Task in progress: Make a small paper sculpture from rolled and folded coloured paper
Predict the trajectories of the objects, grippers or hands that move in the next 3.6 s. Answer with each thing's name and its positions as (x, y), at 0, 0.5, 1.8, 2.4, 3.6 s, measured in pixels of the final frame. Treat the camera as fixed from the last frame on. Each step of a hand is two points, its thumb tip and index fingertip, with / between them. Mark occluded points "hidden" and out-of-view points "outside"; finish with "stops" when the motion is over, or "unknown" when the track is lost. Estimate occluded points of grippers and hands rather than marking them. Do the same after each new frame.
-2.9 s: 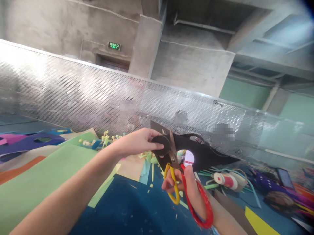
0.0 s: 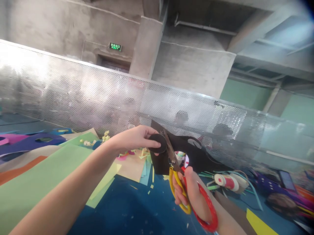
red and yellow handled scissors: (179, 175) (179, 175) (177, 174) (174, 176) (140, 197)
black paper sheet with round holes: (186, 151) (182, 150) (169, 158) (163, 161) (151, 187)
black paper circle: (158, 144) (157, 143) (157, 141) (152, 141) (120, 161)
left hand: (162, 146)/(164, 148) (160, 146)/(163, 147) (163, 138)/(163, 141) (159, 140)/(160, 142) (123, 165)/(125, 163)
right hand: (187, 165)/(180, 193) (183, 164)/(183, 193) (184, 165)/(181, 201) (178, 168)/(178, 201) (146, 192)/(141, 221)

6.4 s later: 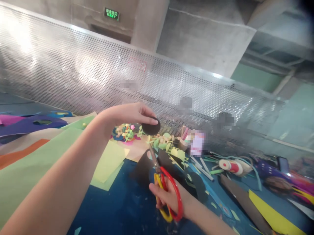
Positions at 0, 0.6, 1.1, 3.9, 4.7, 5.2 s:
red and yellow handled scissors: (161, 180) (140, 198) (139, 199) (136, 203) stops
black paper sheet with round holes: (159, 173) (159, 173) (158, 177) (108, 130) stops
black paper circle: (151, 126) (159, 147) (149, 164) (142, 120) (196, 173) (201, 180)
left hand: (156, 124)/(158, 127) (166, 151)/(171, 150) (156, 168)/(157, 168) (157, 127)/(154, 126) (207, 174)/(202, 172) (193, 182)/(195, 184)
right hand: (149, 183)/(156, 197) (140, 219)/(144, 205) (141, 218)/(144, 204) (137, 228)/(140, 212) (143, 228)/(142, 195) (143, 231)/(142, 202)

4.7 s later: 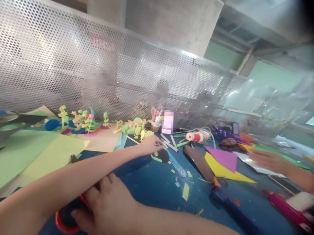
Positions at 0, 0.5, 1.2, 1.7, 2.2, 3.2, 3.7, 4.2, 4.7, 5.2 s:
black paper sheet with round holes: (17, 122) (17, 122) (17, 122) (17, 122) (17, 122) (17, 122) (17, 122) outside outside outside
black paper circle: (160, 150) (163, 155) stops
left hand: (164, 148)/(162, 148) (152, 158)/(155, 160) (149, 157)/(150, 157) (150, 147)/(151, 148) (155, 147)/(151, 151) (156, 152)/(154, 151) (92, 132)/(84, 133) (16, 128)/(17, 125) (93, 186)/(105, 179) unknown
right hand: (72, 217)/(79, 185) (70, 220)/(80, 191) (69, 219)/(82, 196) (67, 221)/(83, 201) (66, 223)/(83, 203) (66, 223)/(83, 203) (70, 220)/(78, 198) (122, 163)/(121, 162) (164, 164)/(159, 145) (165, 164)/(161, 151)

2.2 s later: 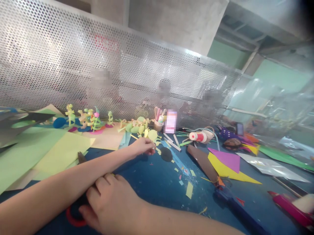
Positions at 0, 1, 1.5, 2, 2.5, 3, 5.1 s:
black paper sheet with round holes: (25, 124) (25, 124) (25, 124) outside outside stops
black paper circle: (166, 155) (166, 155) (166, 155) (166, 155) (166, 153) (167, 153) (166, 148)
left hand: (159, 146)/(156, 150) (160, 150)/(158, 150) (99, 130)/(91, 131) (29, 126)/(29, 122) (102, 181)/(112, 175) unknown
right hand: (78, 215)/(92, 197) (78, 214)/(92, 197) (81, 212)/(87, 192) (128, 161)/(127, 160) (168, 163)/(163, 144) (168, 163)/(165, 150) (166, 151)/(164, 146)

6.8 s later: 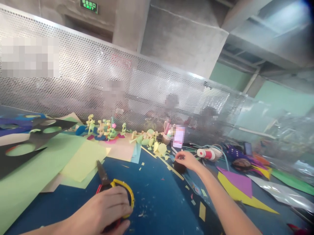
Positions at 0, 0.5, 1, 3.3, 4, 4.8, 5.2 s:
red and yellow handled scissors: (109, 191) (108, 190) (107, 190) (192, 174) (188, 174) stops
pale yellow square paper: (84, 160) (84, 160) (84, 160) (86, 161) (93, 145) (132, 174) (128, 161)
right hand: (176, 160)/(176, 160) (179, 159)/(179, 160) (173, 153)/(173, 153) (181, 159)/(188, 160) (135, 171)/(138, 176) (140, 166)/(140, 157) (150, 155)/(143, 155)

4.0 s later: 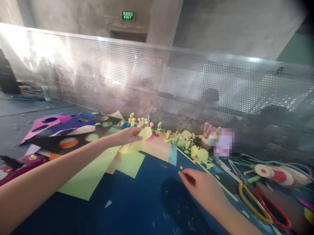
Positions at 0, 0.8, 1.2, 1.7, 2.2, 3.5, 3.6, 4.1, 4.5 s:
pale yellow square paper: (136, 140) (175, 175) (171, 161) (171, 153) (168, 152) (166, 170) (168, 173) (169, 179) (169, 180)
left hand: (144, 139)/(146, 130) (161, 159)/(160, 148) (157, 154)/(159, 149) (158, 157)/(160, 153) (158, 157)/(160, 153) (161, 159)/(169, 162) (162, 162)/(170, 165) (164, 166)/(173, 171) (164, 166)/(173, 171)
right hand: (180, 174)/(180, 179) (186, 170)/(183, 160) (197, 161)/(186, 157) (186, 166)/(183, 167) (182, 171)/(179, 173) (182, 185)/(176, 168) (185, 176)/(180, 166) (179, 174)/(177, 178) (179, 175)/(178, 180)

